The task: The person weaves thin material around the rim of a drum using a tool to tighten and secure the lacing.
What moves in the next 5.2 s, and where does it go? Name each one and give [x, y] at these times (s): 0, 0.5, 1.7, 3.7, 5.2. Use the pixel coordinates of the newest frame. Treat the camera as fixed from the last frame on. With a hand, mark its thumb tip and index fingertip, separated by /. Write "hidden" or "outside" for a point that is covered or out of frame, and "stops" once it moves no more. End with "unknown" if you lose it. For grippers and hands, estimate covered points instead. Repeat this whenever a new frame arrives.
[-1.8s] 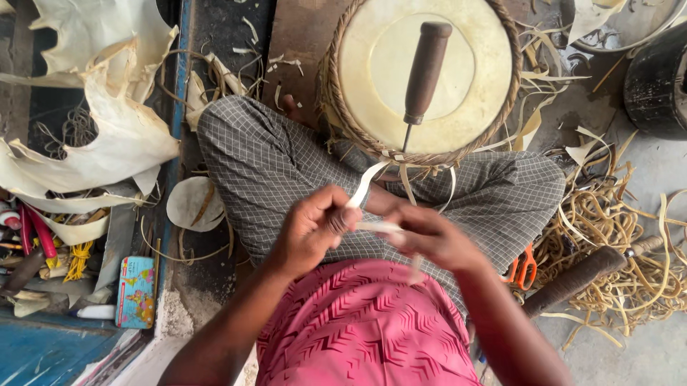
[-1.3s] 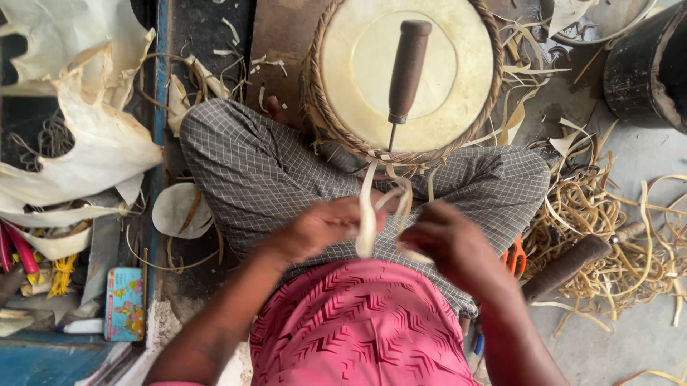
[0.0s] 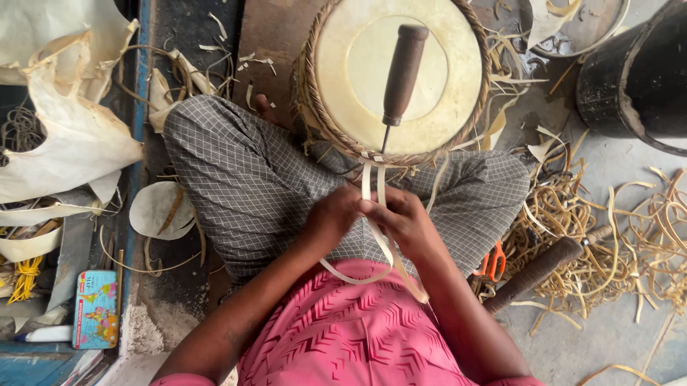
thin rawhide lacing strip: [366, 193] [347, 205] [351, 205] [363, 177] [443, 61]
thin rawhide lacing strip: [389, 236] [358, 207] [354, 207] [411, 231] [411, 231]
left hand: [362, 205]/[361, 203] [366, 176]/[368, 175] [367, 175]/[366, 174] [395, 184]/[396, 153] [367, 166]/[372, 148]
right hand: [363, 204]/[359, 206] [343, 237]/[355, 244] [343, 243]/[359, 251] unknown

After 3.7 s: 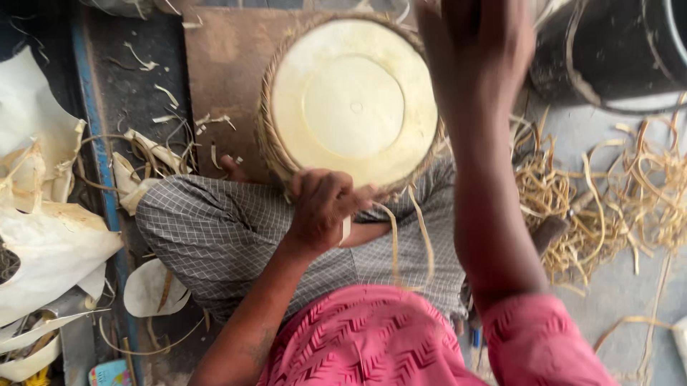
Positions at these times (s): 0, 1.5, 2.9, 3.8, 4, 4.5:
thin rawhide lacing strip: [346, 227] [399, 118] [406, 184] [403, 201] [392, 163] [418, 117]
left hand: [378, 218]/[372, 191] [347, 202]/[348, 186] [372, 181]/[367, 177] [365, 191]/[343, 182] [364, 202]/[346, 188] [353, 192]/[333, 191]

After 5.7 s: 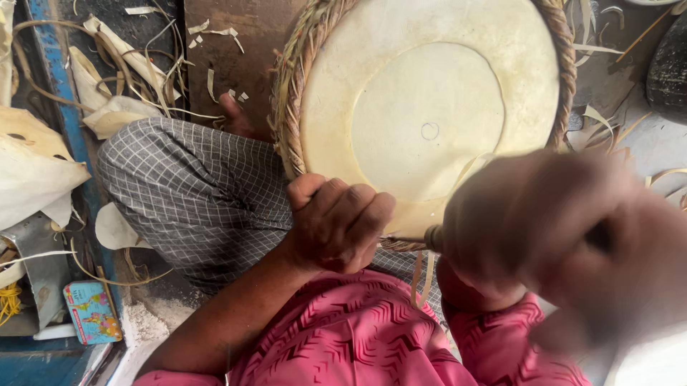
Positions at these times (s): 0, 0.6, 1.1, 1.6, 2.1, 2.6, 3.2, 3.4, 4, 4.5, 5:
wooden-handled awl: [515, 236] [428, 280] [462, 291] stops
thin rawhide lacing strip: [416, 277] [416, 277] [409, 271] [370, 291] [369, 255] [347, 310] [357, 287] [348, 287] stops
left hand: [378, 209]/[390, 197] [399, 240]/[378, 214] [372, 274]/[366, 264] [372, 262]/[381, 263] [376, 293]/[382, 296] [377, 334]/[397, 315] [401, 296]/[403, 283] [391, 277]/[388, 269] [360, 241]/[357, 234] [371, 251]/[368, 241] [368, 246]/[365, 238]
right hand: [597, 170]/[541, 142] [429, 226]/[415, 251] [413, 278]/[415, 264] [381, 310]/[370, 316] [377, 285]/[370, 291] [453, 295]/[448, 284] [413, 305]/[413, 288] [416, 292]/[424, 272] [376, 314]/[379, 301] stops

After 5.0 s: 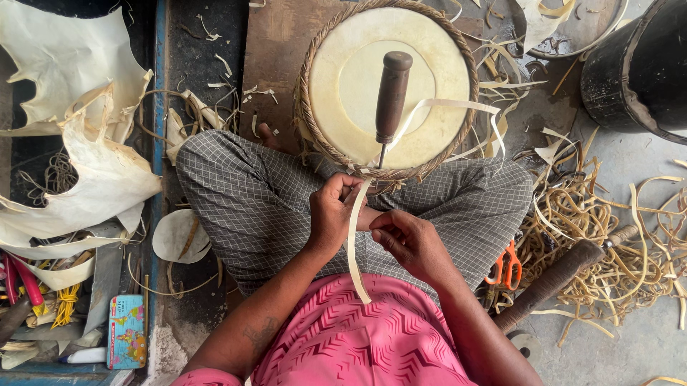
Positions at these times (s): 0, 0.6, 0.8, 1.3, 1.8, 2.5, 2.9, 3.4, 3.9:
wooden-handled awl: [391, 101] [391, 101] [391, 101] [391, 101] [423, 111] [434, 38] [442, 211] hidden hidden
thin rawhide lacing strip: [351, 244] [352, 245] [352, 245] [353, 243] [330, 230] [337, 206] [328, 218] [300, 221] [307, 222]
left hand: [365, 187]/[363, 183] [369, 189]/[367, 186] [373, 186]/[372, 188] [372, 189]/[371, 184] [367, 186]/[354, 179] [339, 183]/[340, 173] [352, 187]/[356, 174] [313, 166]/[310, 153] [322, 165]/[312, 155]
right hand: [373, 234]/[376, 230] [376, 229]/[378, 223] [387, 207]/[391, 189] [391, 194]/[398, 186] [394, 78]/[394, 62] [364, 14]/outside [414, 212]/[417, 173] [383, 216]/[372, 207] [373, 168]/[379, 155]

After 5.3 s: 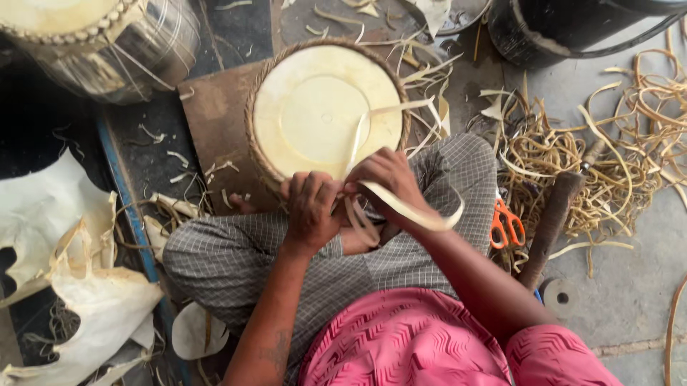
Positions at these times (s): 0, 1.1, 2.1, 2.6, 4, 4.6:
wooden-handled awl: hidden [354, 240] [391, 128] [390, 154] [383, 255] [391, 271]
thin rawhide lacing strip: [413, 212] [342, 86] [342, 86] [342, 86] [353, 103] [389, 144]
left hand: [352, 196]/[344, 185] [342, 210]/[336, 201] [347, 205]/[338, 191] [345, 203]/[336, 191] [354, 152]/[347, 150] [344, 148]/[341, 140]
right hand: [348, 189]/[351, 181] [373, 257]/[352, 236] [407, 119]/[415, 94] [391, 169]/[387, 142] [385, 265]/[379, 228] [433, 143]/[421, 108]

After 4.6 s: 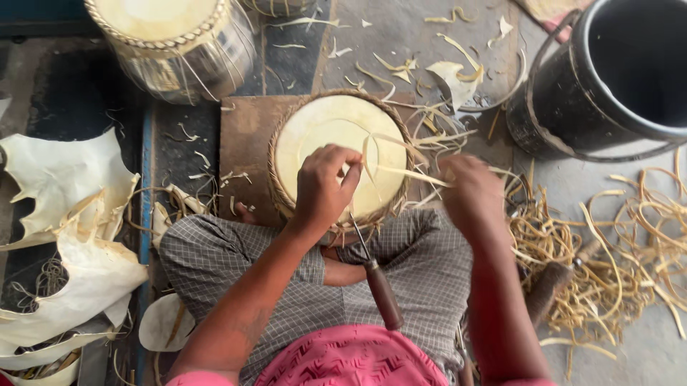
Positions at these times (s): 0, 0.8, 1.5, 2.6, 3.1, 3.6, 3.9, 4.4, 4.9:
wooden-handled awl: [380, 289] [380, 289] [380, 289] [378, 282] [376, 281] [387, 272] [422, 315] [396, 298] [396, 298]
thin rawhide lacing strip: [403, 172] [395, 192] [353, 223] [331, 131] [341, 148] [352, 155] [358, 194] [454, 263] [355, 228]
left hand: [362, 166]/[361, 158] [364, 170]/[372, 163] [349, 195]/[340, 207] [326, 201]/[311, 210] [332, 202]/[320, 206] [344, 209]/[334, 206] [350, 216]/[339, 212] [339, 211]/[335, 200] [347, 228]/[341, 215]
right hand: [443, 180]/[438, 146] [410, 183]/[399, 184] [375, 247]/[373, 240] [371, 259]/[381, 221] [363, 264]/[352, 246] [380, 274]/[369, 254] [409, 326]/[401, 306] [420, 288]/[414, 271] [372, 235]/[369, 241]

